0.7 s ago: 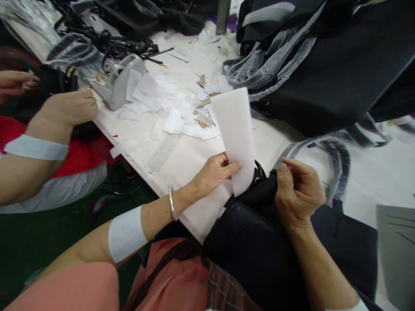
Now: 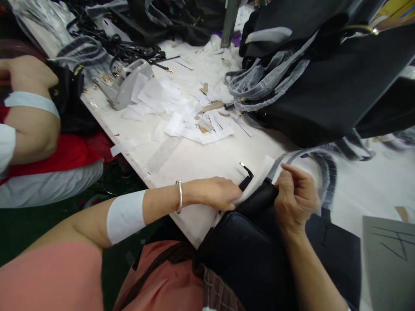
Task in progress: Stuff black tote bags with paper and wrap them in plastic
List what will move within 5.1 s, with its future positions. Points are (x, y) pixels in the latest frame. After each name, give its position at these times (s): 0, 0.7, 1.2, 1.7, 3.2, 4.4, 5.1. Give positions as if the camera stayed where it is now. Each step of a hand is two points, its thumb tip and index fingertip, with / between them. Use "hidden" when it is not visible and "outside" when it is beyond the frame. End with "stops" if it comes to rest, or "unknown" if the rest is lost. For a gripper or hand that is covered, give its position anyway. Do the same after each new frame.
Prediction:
black tote bag with plastic-wrapped handles: (276, 246) (275, 248) (279, 254) (279, 254) (303, 255) stops
white foam sheet: (254, 183) (248, 184) (236, 191) (236, 217) (263, 190) (256, 193) (258, 197)
left hand: (232, 205)/(233, 204) (260, 186)/(256, 176) (216, 231)/(221, 229) (224, 240)/(234, 224) (241, 232)/(239, 240) (253, 189)/(251, 190) (266, 192)/(258, 197)
right hand: (282, 172)/(282, 165) (271, 168)/(270, 164) (237, 194)/(225, 191) (248, 202)/(247, 209) (290, 194)/(288, 192) (286, 191)/(284, 195) (280, 188)/(280, 194)

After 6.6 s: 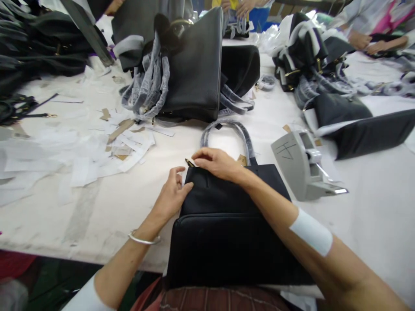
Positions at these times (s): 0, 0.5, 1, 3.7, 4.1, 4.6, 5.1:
black tote bag with plastic-wrapped handles: (232, 216) (222, 226) (225, 235) (215, 168) (214, 173) (214, 179) (220, 198)
white foam sheet: (182, 183) hidden hidden hidden hidden (172, 188) (172, 188)
coiled plastic-wrapped strap: (267, 83) (267, 83) (267, 83) (267, 83) (267, 83) (261, 102) (273, 101)
left hand: (191, 183)/(186, 170) (180, 191)/(178, 179) (215, 250)/(216, 217) (232, 165)/(237, 151) unknown
right hand: (197, 162)/(194, 161) (244, 244)/(248, 229) (240, 229)/(248, 224) (250, 97)/(257, 82) (253, 94)/(259, 92) (260, 103)/(248, 101) (278, 103)/(278, 93)

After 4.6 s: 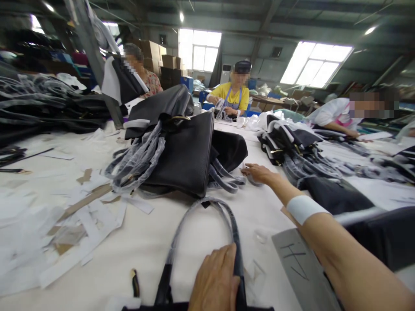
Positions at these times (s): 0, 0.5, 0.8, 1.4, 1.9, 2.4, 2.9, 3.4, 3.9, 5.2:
black tote bag with plastic-wrapped handles: (195, 308) outside outside outside outside outside outside outside outside outside
coiled plastic-wrapped strap: (255, 178) (267, 188) (215, 262) (215, 269) (225, 244) (223, 241) (226, 250) (220, 248) (222, 248) (223, 245)
left hand: (232, 282)/(236, 248) (242, 290)/(252, 263) outside outside/(274, 307) outside/(262, 289) (190, 244)/(202, 227) (183, 236)/(195, 216) (184, 240)/(196, 229) (183, 240)/(196, 223) (214, 210)/(216, 208)
right hand: (254, 176)/(243, 172) (273, 188)/(271, 176) (227, 245)/(232, 242) (227, 252)/(234, 251) (233, 231)/(230, 208) (230, 231)/(229, 214) (231, 233)/(229, 218) (225, 230)/(222, 217) (227, 232)/(223, 214) (227, 233)/(227, 222)

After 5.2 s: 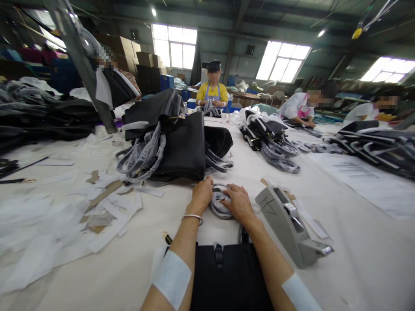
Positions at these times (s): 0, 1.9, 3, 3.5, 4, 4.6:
black tote bag with plastic-wrapped handles: (220, 278) (245, 262) (243, 285) stops
left hand: (212, 186)/(213, 185) (214, 196)/(217, 189) (220, 195)/(220, 188) stops
right hand: (223, 200)/(222, 193) (221, 199)/(223, 192) (232, 188)/(232, 183) (301, 213)/(307, 212) (336, 214)/(333, 211) (325, 228)/(323, 230)

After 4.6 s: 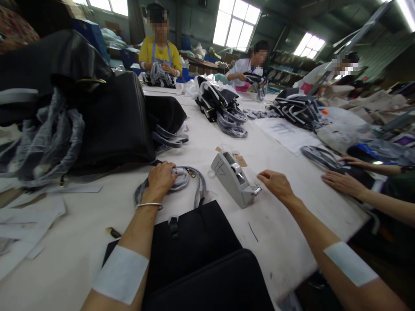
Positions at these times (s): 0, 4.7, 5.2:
brown and white paper strip: hidden (139, 155) (194, 154)
right hand: (259, 177)/(258, 178) (135, 165)/(145, 162) (188, 160)/(187, 156)

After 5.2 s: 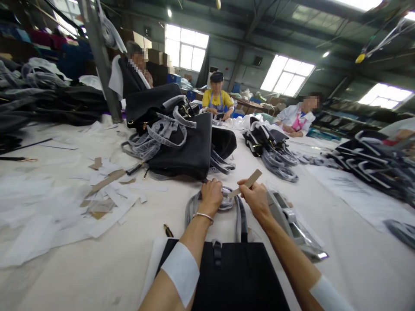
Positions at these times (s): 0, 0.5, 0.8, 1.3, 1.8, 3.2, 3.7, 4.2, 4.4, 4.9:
black tote bag with plastic-wrapped handles: (222, 278) (222, 278) (222, 278) (222, 271) (222, 268) (223, 272) (223, 278) (223, 276) (223, 278) (227, 283)
brown and white paper strip: (247, 183) (240, 191) (229, 193) (223, 194) (226, 198) (230, 192) (232, 199) (230, 195) (227, 194) (231, 192)
left hand: (218, 189)/(221, 188) (217, 188)/(220, 187) (217, 186)/(219, 186) (219, 185)/(221, 183) (220, 175)/(219, 186) (229, 185)/(229, 188) (228, 199)/(224, 199) (229, 194)/(226, 195) (227, 193)/(226, 194) (228, 192)/(227, 191)
right hand: (240, 187)/(239, 182) (230, 194)/(231, 194) (228, 197)/(226, 198) (227, 191)/(222, 191) (227, 189)/(220, 186) (229, 193)/(233, 193) (231, 195)/(233, 196) (234, 193)/(230, 195) (233, 199)/(227, 193) (253, 200)/(251, 184)

